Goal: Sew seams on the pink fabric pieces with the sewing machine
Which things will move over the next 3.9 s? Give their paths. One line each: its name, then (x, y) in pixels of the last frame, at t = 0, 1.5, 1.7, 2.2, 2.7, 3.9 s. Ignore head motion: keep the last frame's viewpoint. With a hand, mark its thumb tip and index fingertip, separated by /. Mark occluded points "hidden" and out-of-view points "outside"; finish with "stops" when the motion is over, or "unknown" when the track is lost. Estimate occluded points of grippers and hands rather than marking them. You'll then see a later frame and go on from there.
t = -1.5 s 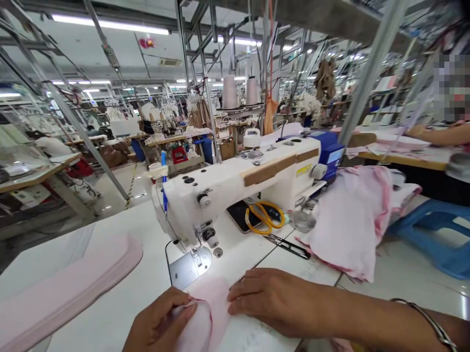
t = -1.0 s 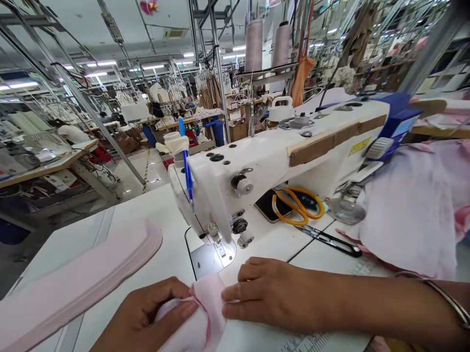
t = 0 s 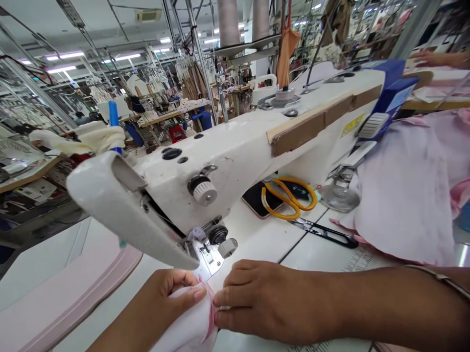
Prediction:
pink fabric piece: (191, 325) (190, 323) (190, 322) (190, 324) (202, 303) (198, 291)
left hand: (208, 286)/(195, 307) (212, 290)/(192, 299) (192, 307)/(168, 320) (170, 301)/(178, 284) (203, 323)/(216, 288) (190, 308)/(208, 287)
right hand: (233, 327)/(224, 321) (226, 305)/(216, 303) (227, 310)/(226, 307) (227, 307)/(220, 306) (229, 280)/(219, 285) (229, 268)/(215, 271)

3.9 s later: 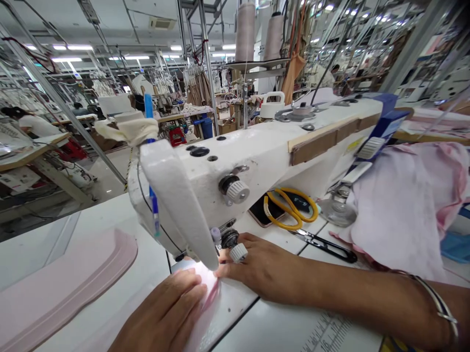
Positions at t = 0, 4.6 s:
pink fabric piece: (198, 298) (154, 314)
left hand: (189, 316)/(209, 294) (213, 327)/(208, 292)
right hand: (231, 275)/(216, 277) (231, 290)/(216, 287)

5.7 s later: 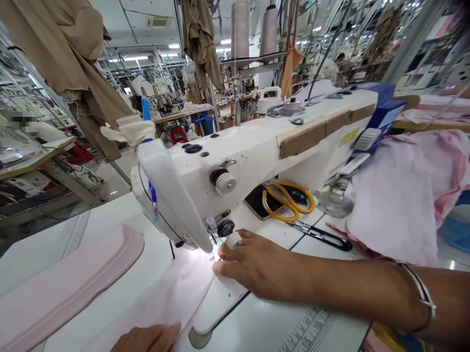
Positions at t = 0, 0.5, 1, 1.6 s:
pink fabric piece: (170, 298) (170, 312) (184, 294) (185, 281)

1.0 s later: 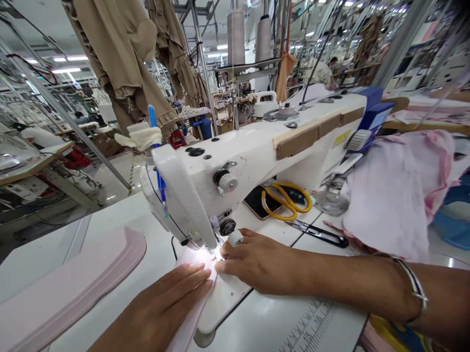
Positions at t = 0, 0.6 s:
pink fabric piece: (188, 293) (189, 281)

